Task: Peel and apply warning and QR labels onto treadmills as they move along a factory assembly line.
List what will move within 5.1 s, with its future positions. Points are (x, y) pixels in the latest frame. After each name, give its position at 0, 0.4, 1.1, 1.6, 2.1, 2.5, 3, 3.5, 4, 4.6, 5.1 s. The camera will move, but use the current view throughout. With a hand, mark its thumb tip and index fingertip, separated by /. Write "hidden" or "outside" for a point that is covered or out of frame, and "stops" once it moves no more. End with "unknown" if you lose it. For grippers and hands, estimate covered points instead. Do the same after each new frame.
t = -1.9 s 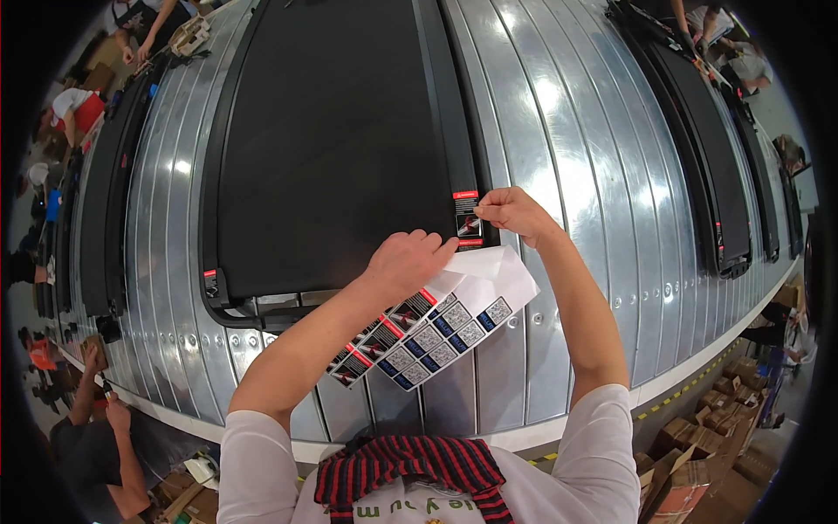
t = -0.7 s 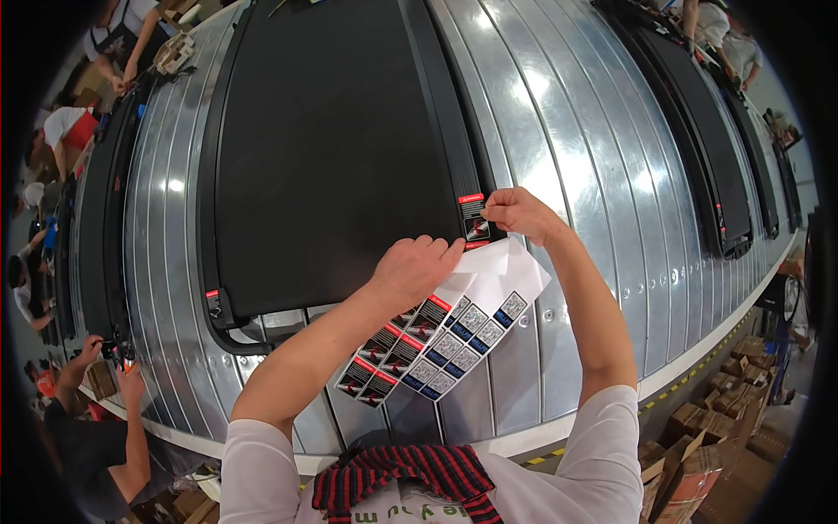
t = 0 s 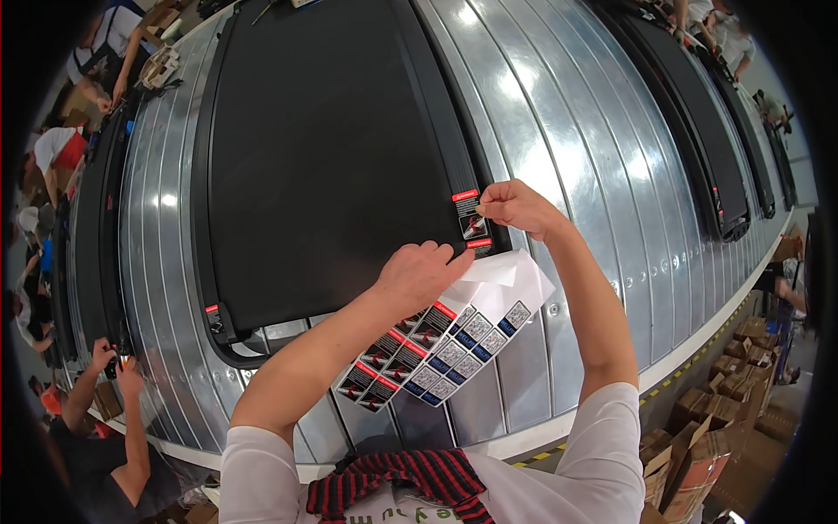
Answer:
bunch of warning and QR label sheets: (448, 327) (448, 326) (444, 327) (429, 351) (327, 373) (294, 408) (255, 443) (233, 490) (240, 506) (252, 482) (248, 485)
red and black warning label: (470, 215) (470, 214) (468, 218) (473, 220) (481, 217) (502, 196) stops
blue and white QR label: (515, 318) (513, 316) (513, 309) (455, 322) (374, 336) (330, 377) (290, 442) (271, 519) (227, 491) (238, 465) hidden
left hand: (443, 273)/(467, 253) (440, 270)/(465, 247) (440, 272)/(457, 247) (430, 316)/(452, 294) (272, 384)/(293, 371) (249, 408)/(267, 389) (220, 426)/(230, 407) (200, 455)/(199, 440) (224, 490)/(230, 470) (234, 480)/(239, 453) (221, 484)/(238, 461)
right hand: (478, 211)/(484, 215) (479, 211)/(486, 216) (482, 215)/(484, 220) (471, 225)/(497, 217) (486, 203)/(510, 187) (324, 392)/(320, 378) (273, 440)/(278, 432) outside (217, 502)/(219, 494) (255, 481)/(247, 473) (239, 471)/(229, 464)

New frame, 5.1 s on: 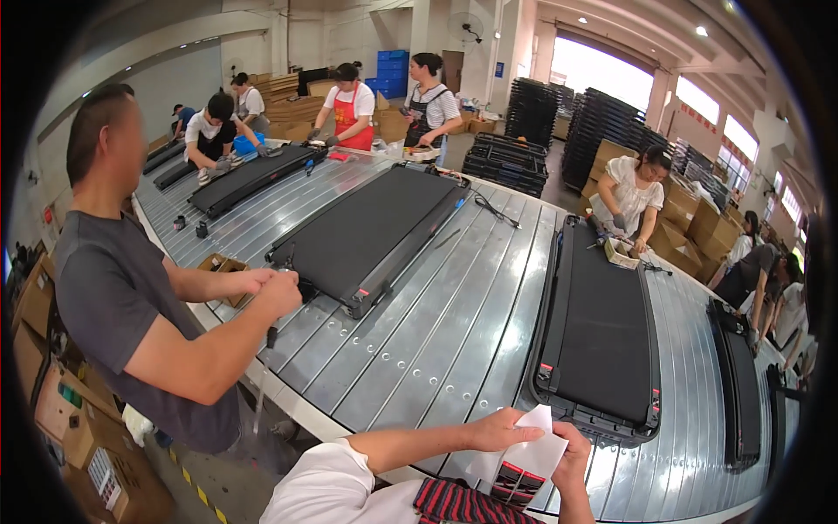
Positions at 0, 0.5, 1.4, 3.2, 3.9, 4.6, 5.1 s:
bunch of warning and QR label sheets: (526, 458) (533, 471) (595, 451) (502, 460) (487, 418) (495, 409) (496, 400)
blue and white QR label: hidden hidden (595, 452) (671, 342) (563, 368) (547, 356) (548, 356)
left hand: (541, 436)/(539, 437) (548, 456)/(544, 454) (580, 450)/(578, 449) (514, 442)/(515, 434) (493, 408)/(490, 409) (510, 386)/(508, 386) (515, 377)/(514, 377)
right hand: (541, 441)/(547, 430) (558, 450)/(560, 445) (576, 471)/(585, 462) (637, 517)/(646, 400) (566, 377)/(565, 380) (550, 366)/(549, 370) (550, 367)/(549, 369)

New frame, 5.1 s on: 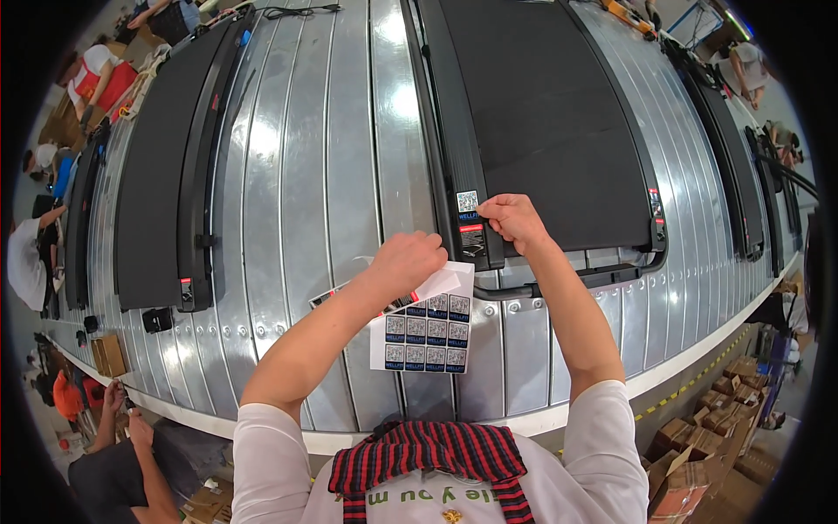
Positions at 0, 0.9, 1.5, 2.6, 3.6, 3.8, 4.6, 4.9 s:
bunch of warning and QR label sheets: (419, 317) (419, 311) (424, 301) (278, 325) (209, 392) (210, 401) (202, 395) (229, 411)
blue and white QR label: (467, 206) (467, 206) (468, 205) (438, 247) (416, 265) stops
left hand: (429, 262)/(429, 262) (428, 257)/(426, 256) (447, 239)/(452, 228) (228, 324)/(253, 305) (187, 387)/(210, 383) (186, 392)/(210, 388) (190, 402)/(210, 396) (211, 412)/(221, 408)
right hand: (481, 210)/(480, 214) (482, 210)/(483, 214) (481, 209)/(482, 215) (416, 239)/(417, 216) (211, 439)/(206, 431) (207, 444)/(196, 431) (194, 472)/(191, 462) outside

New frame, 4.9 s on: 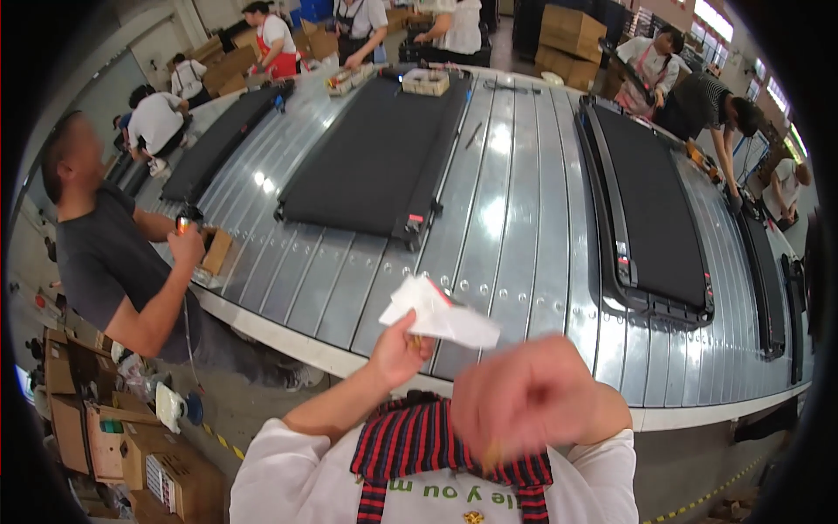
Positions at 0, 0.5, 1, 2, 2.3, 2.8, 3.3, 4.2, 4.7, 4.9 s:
bunch of warning and QR label sheets: (439, 314) (420, 321) (416, 328) (395, 323) (396, 327) (386, 327) (369, 323) (315, 291) (329, 287) (318, 286)
left hand: (412, 309)/(429, 310) (388, 318)/(404, 323) (389, 324)/(402, 335) (374, 318)/(382, 329) (375, 319)/(382, 332) (364, 320)/(374, 330) (351, 319)/(360, 329) (317, 304)/(333, 309) (312, 281)/(320, 291) (301, 276)/(310, 286)
right hand: (499, 454)/(496, 436) outside outside (255, 466)/(265, 471) unknown

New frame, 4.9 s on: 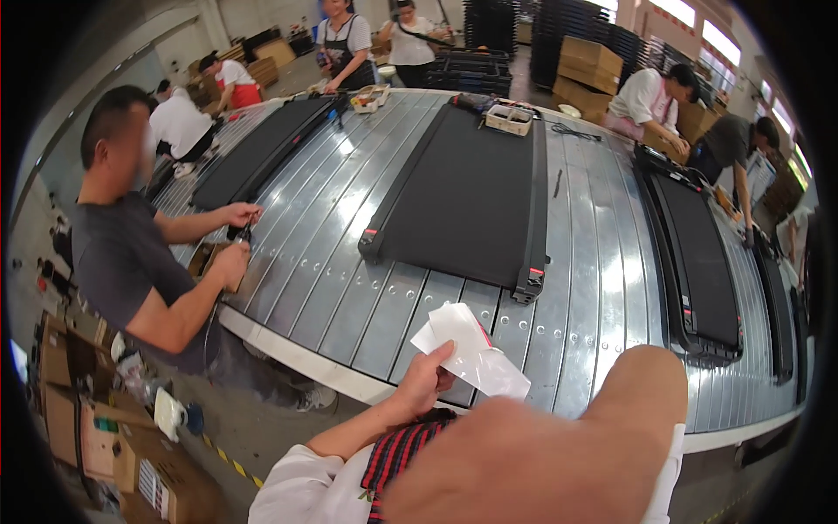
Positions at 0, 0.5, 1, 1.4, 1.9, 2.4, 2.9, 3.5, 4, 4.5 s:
bunch of warning and QR label sheets: (471, 350) (507, 339) (514, 380) (498, 351) (480, 359) (465, 324) (474, 322) (443, 297) (454, 325) (515, 344)
left hand: (450, 338)/(459, 349) (508, 338)/(503, 307) (512, 380)/(503, 363) (486, 356)/(476, 352) (470, 362)/(459, 356) (473, 330)/(469, 321) (458, 308)/(461, 307) (465, 293)/(467, 306) (477, 311)/(473, 326) (536, 332)/(529, 343)
right hand: outside (587, 285)/(582, 273) (528, 348)/(524, 330) (510, 325)/(518, 323) (488, 315)/(491, 314) (498, 328)/(496, 305) (485, 303)/(486, 297) (468, 310)/(471, 303) (480, 330)/(479, 324) (547, 341)/(541, 343)

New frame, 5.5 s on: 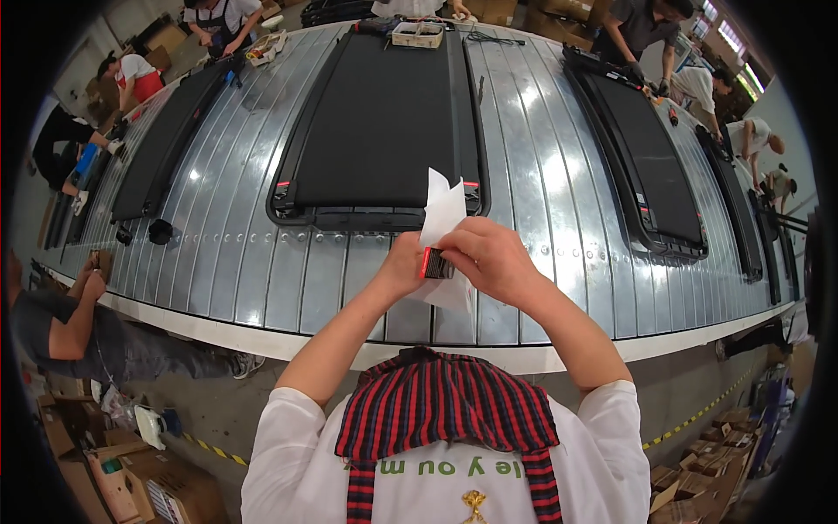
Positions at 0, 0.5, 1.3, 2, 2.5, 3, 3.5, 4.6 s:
bunch of warning and QR label sheets: (446, 233) (442, 245) (424, 232) (434, 231) (434, 232) (433, 231) (434, 235) (366, 250)
red and black warning label: (436, 263) (429, 261) (469, 181) (468, 179) (468, 180) (470, 179) (469, 177) hidden
left hand: (445, 260)/(446, 251) (444, 252)/(444, 256) (428, 202)/(431, 201) (441, 198)/(452, 188) (440, 198)/(455, 189) (442, 196)/(459, 186) (441, 195)/(463, 189) (328, 256)/(340, 244)
right hand: (454, 254)/(447, 245) (443, 260)/(442, 254) (477, 177)/(480, 182) (477, 173)/(477, 179) (476, 174)/(478, 179) (478, 173)/(480, 178) (476, 173)/(479, 176) (419, 144)/(427, 132)

